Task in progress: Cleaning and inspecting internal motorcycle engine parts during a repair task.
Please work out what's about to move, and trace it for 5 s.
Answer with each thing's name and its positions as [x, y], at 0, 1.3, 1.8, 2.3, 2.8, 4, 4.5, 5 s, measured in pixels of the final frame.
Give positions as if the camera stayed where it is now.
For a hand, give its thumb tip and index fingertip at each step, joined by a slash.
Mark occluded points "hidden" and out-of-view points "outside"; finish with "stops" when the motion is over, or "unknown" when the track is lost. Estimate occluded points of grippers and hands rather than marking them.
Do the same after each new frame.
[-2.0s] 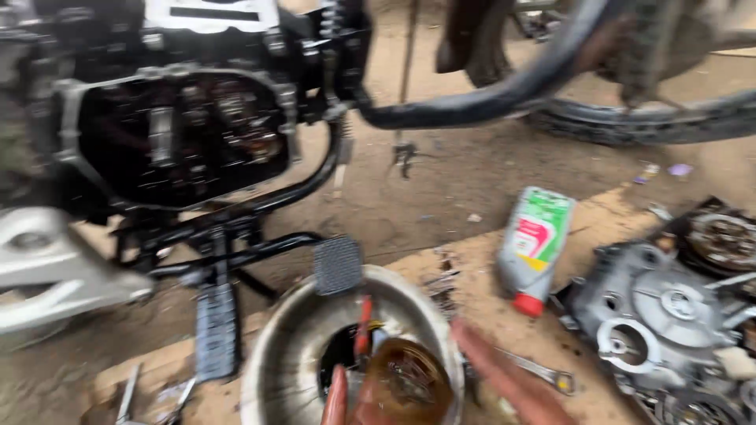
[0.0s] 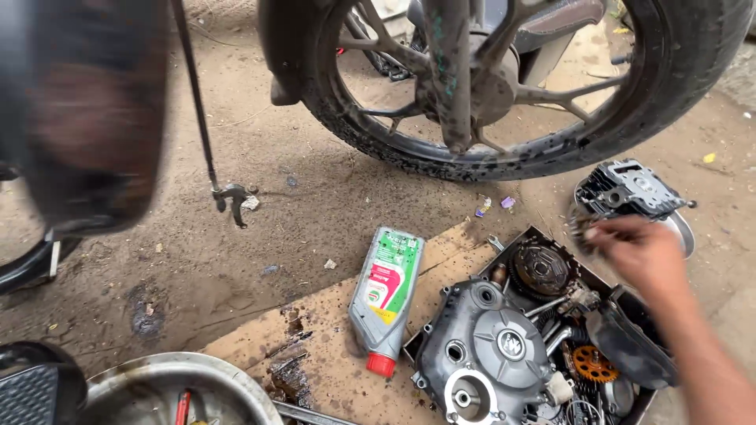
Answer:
clutch basket with ring gear: [542, 268] [497, 292] outside outside outside outside outside outside
orange-handled brush: [183, 407] [183, 407] [183, 407] [183, 407] outside outside outside outside
silver clutch hub: [585, 231] outside outside outside outside hidden hidden hidden
right hand: [591, 239]/[595, 229] [553, 282]/[548, 284] outside outside outside outside outside outside

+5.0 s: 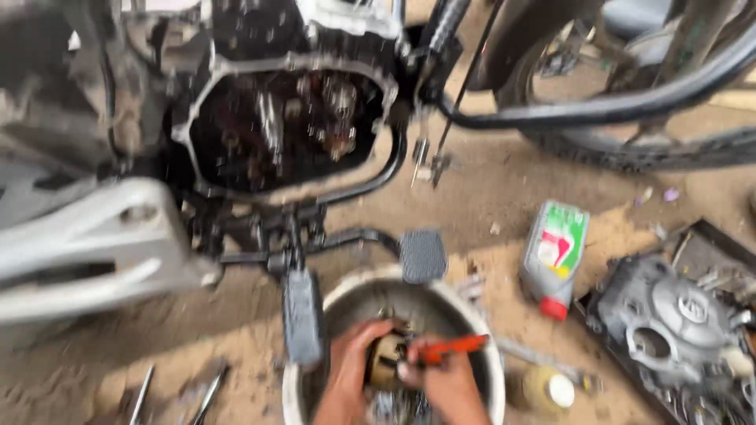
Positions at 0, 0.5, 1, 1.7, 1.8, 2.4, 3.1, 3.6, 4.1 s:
clutch basket with ring gear: [387, 358] [372, 349] [374, 357] [370, 346] [367, 347] [382, 367] [368, 353] [383, 364] [372, 370]
orange-handled brush: [432, 351] [437, 376] [440, 359] [450, 372] [441, 379] [436, 356] [444, 374] [436, 360] [432, 361]
left hand: [382, 323]/[386, 323] [350, 319]/[368, 316] [356, 328]/[363, 331] [346, 325]/[349, 318] [340, 330]/[357, 327] [374, 336]/[383, 336] [348, 327]/[370, 326] [367, 338]/[373, 334] [362, 338]/[357, 340]
right hand: [402, 372]/[414, 361] [432, 385]/[434, 365] [404, 355]/[418, 349] [436, 368]/[439, 359] [424, 380]/[431, 366] [410, 356]/[419, 351] [431, 372]/[442, 362] [406, 359]/[417, 352] [426, 358]/[436, 350]

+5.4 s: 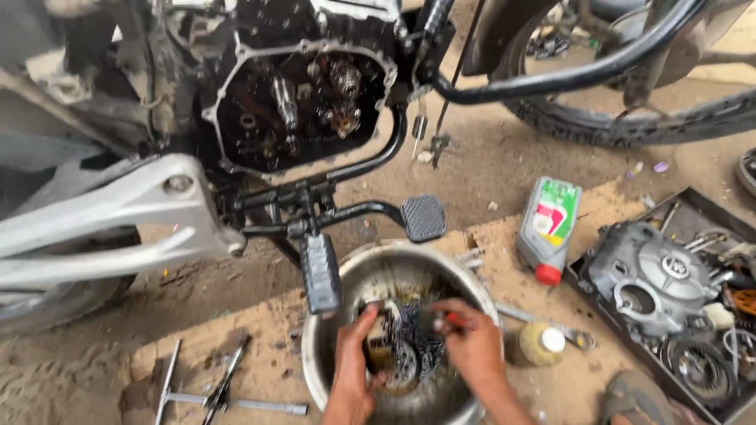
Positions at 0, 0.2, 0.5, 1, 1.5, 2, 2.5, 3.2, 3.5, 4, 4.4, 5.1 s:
orange-handled brush: [446, 321] [444, 345] [466, 319] [425, 335] [440, 346] [436, 317] [451, 324] [436, 334] [424, 326] [454, 329] [470, 318] [434, 338]
left hand: [372, 311]/[366, 317] [361, 321]/[370, 315] [355, 308]/[368, 303] [373, 310]/[379, 312] [351, 318]/[377, 320] [364, 309]/[371, 310] [369, 304]/[373, 308] [366, 317]/[371, 311] [369, 316]/[372, 317] [372, 309]/[373, 312] [346, 301]/[367, 303] [373, 300]/[385, 307]
right hand: [442, 324]/[436, 307] [440, 353]/[434, 334] [442, 323]/[439, 301] [405, 355]/[398, 329] [438, 359]/[433, 335] [422, 326]/[422, 309] [438, 330]/[440, 310] [409, 344]/[413, 336] [413, 334]/[420, 329] [442, 333]/[448, 321] [452, 319]/[449, 313] [415, 350]/[417, 337]

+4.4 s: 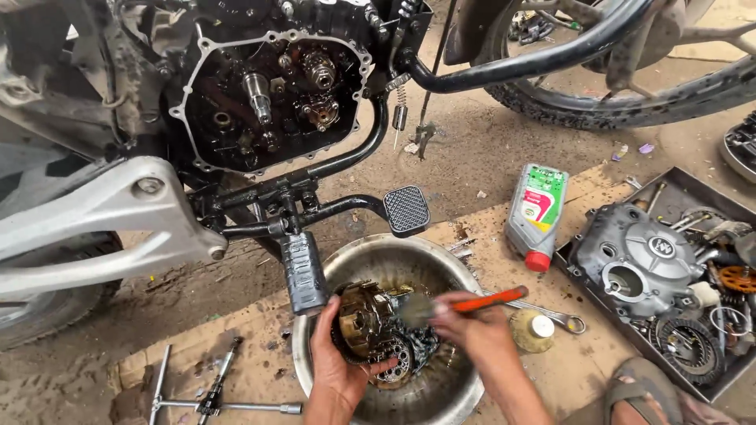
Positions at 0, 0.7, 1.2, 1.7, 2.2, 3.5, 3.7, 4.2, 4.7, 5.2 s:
clutch basket with ring gear: [363, 323] [378, 332] [366, 329] [368, 336] [380, 324] [370, 325] [361, 316] [351, 322] [370, 345] [366, 360]
orange-handled brush: [458, 306] [423, 328] [431, 352] [416, 311] [451, 305] [425, 335] [436, 330] [427, 349] [405, 324] [430, 301]
left hand: [332, 297]/[354, 297] [360, 294]/[373, 300] [349, 302]/[361, 303] [346, 306]/[360, 307] [357, 298]/[378, 298] [335, 301]/[366, 296] [322, 292]/[355, 282] [313, 294]/[345, 287] [357, 306]/[369, 307] [351, 338]/[364, 326]
right hand: [440, 308]/[438, 302] [405, 341]/[407, 328] [437, 353]/[425, 346] [392, 318]/[397, 314] [420, 302]/[431, 298] [414, 341]/[412, 336] [415, 338]/[423, 335] [427, 352]/[420, 344] [409, 335]/[404, 336] [412, 325]/[426, 317]

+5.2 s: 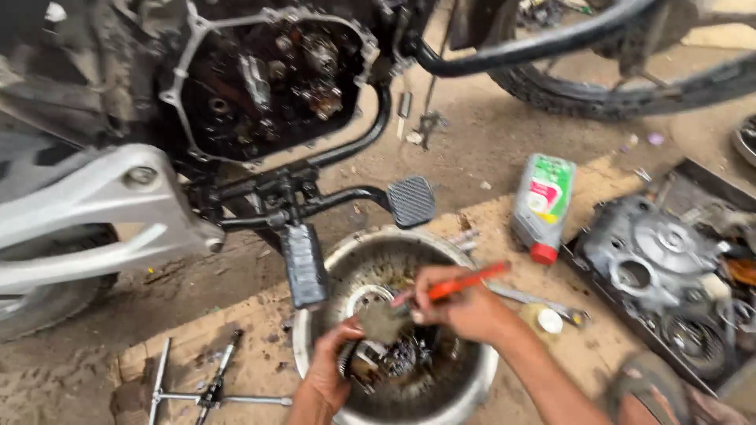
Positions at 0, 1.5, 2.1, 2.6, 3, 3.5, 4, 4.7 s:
clutch basket with ring gear: [369, 352] [363, 302] [352, 314] [364, 326] [369, 350] [376, 348] [368, 337] [373, 336]
orange-handled brush: [435, 293] [436, 321] [458, 329] [450, 327] [440, 275] [458, 271] [456, 295] [406, 311]
left hand: [354, 330]/[367, 318] [316, 297]/[351, 282] [314, 315]/[349, 301] [328, 293]/[360, 297] [360, 312]/[376, 311] [350, 340]/[364, 319] [328, 319]/[349, 304] [347, 298]/[361, 297]
right hand: [417, 317]/[430, 309] [414, 328]/[436, 330] [428, 333]/[448, 333] [440, 348]/[442, 341] [424, 292]/[431, 287] [436, 301]/[448, 286] [423, 299]/[439, 282] [399, 315]/[408, 306]

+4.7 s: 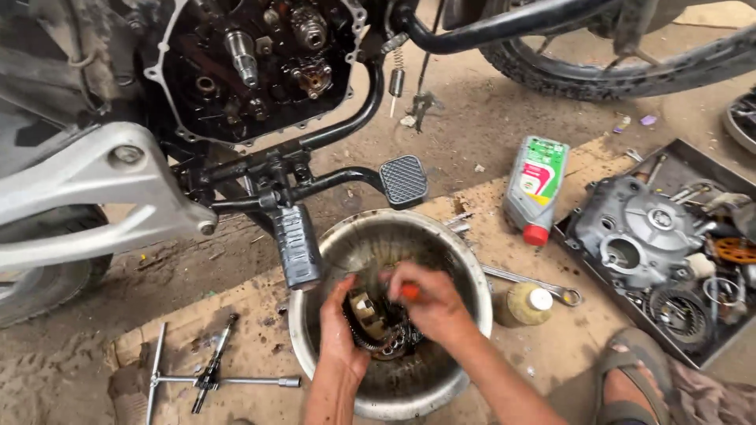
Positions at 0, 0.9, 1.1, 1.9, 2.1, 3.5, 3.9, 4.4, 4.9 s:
clutch basket with ring gear: [371, 316] [363, 312] [373, 314] [364, 308] [360, 310] [354, 306] [366, 296] [387, 293] [379, 310]
orange-handled brush: [405, 292] [411, 288] [405, 283] [418, 278] [440, 267] [419, 322] [470, 298] [453, 296] [414, 300]
left hand: [345, 279]/[359, 279] [332, 285]/[359, 278] [345, 284]/[359, 281] [332, 282]/[354, 281] [318, 297]/[352, 281] [316, 288]/[343, 276] [332, 275]/[356, 279] [401, 305]/[354, 303] [390, 296]/[356, 289]
right hand: [398, 295]/[407, 286] [386, 305]/[403, 291] [406, 311]/[401, 309] [410, 293]/[420, 275] [416, 289]/[420, 279] [434, 324]/[423, 313] [441, 305]/[455, 308] [422, 296]/[425, 267] [402, 305]/[392, 272]

